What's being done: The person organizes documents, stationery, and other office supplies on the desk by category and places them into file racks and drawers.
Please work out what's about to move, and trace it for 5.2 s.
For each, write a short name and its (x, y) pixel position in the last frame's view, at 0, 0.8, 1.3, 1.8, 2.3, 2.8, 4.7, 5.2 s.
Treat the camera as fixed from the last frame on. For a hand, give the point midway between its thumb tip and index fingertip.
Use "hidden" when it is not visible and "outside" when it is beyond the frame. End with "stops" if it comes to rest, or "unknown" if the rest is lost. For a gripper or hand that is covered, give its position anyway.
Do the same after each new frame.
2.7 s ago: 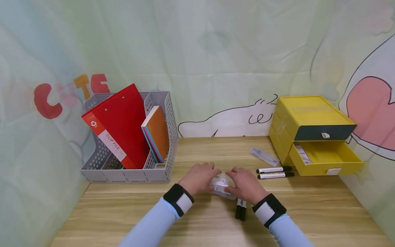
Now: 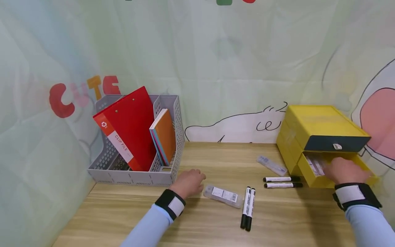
clear plastic case: (272, 165) (267, 163) (267, 163) (264, 159) (276, 155) (323, 162) (333, 168) (334, 168)
left hand: (196, 181) (197, 183) (194, 183) (194, 177) (198, 173) (199, 173) (200, 180) (205, 186)
right hand: (320, 167) (262, 168) (264, 172) (260, 166) (273, 164) (321, 172) (336, 172) (312, 164)

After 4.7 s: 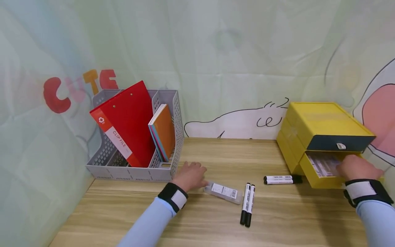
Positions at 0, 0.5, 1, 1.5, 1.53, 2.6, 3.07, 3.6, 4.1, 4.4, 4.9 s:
clear plastic case with barcode label: (223, 191) (224, 192) (224, 192) (222, 190) (222, 190) (248, 174) (285, 168) (337, 169) (348, 161) stops
left hand: (200, 177) (205, 183) (207, 188) (202, 187) (202, 186) (201, 174) (201, 174) (200, 175) (199, 176) stops
right hand: (336, 169) (313, 161) (264, 170) (229, 186) (227, 187) (249, 178) (283, 173) (340, 178) (348, 171) (352, 168) (353, 168)

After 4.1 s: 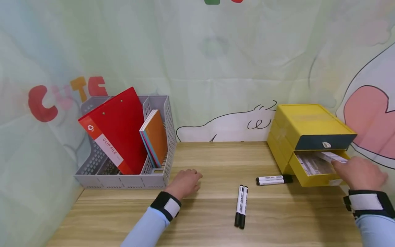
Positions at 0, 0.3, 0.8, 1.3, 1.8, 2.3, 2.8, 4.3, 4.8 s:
yellow drawer with white handle: (327, 173) (327, 173) (327, 173) (327, 173) (328, 173) (326, 167) (316, 156) stops
yellow drawer with white handle: hidden hidden hidden hidden hidden hidden (306, 169) (319, 184) (321, 186)
right hand: (335, 168) (337, 165) (338, 165) (342, 168) (343, 172) (322, 174) (305, 160) (319, 195) unknown

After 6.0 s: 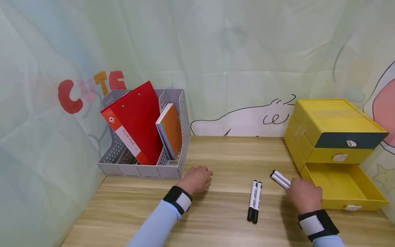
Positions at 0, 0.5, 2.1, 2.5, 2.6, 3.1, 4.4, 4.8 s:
white marker with black cap: (282, 183) (278, 186) (316, 180) hidden hidden hidden hidden hidden
white marker with black cap: (284, 179) (284, 179) (284, 179) (284, 179) (284, 179) (284, 179) (288, 174) (304, 174)
right hand: (282, 189) (278, 193) (311, 186) (310, 189) (311, 189) (303, 174) (285, 184) unknown

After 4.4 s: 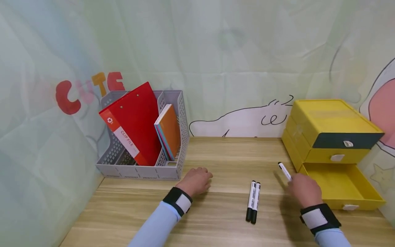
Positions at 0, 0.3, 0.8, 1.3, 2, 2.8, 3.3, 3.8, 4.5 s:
white marker with black cap: (286, 174) (301, 174) (320, 175) (313, 179) (315, 181) (317, 184) (317, 184) (317, 184) hidden
white marker with black cap: (256, 203) (256, 203) (256, 203) (256, 203) (256, 203) (258, 203) (264, 193) (273, 186) (312, 173)

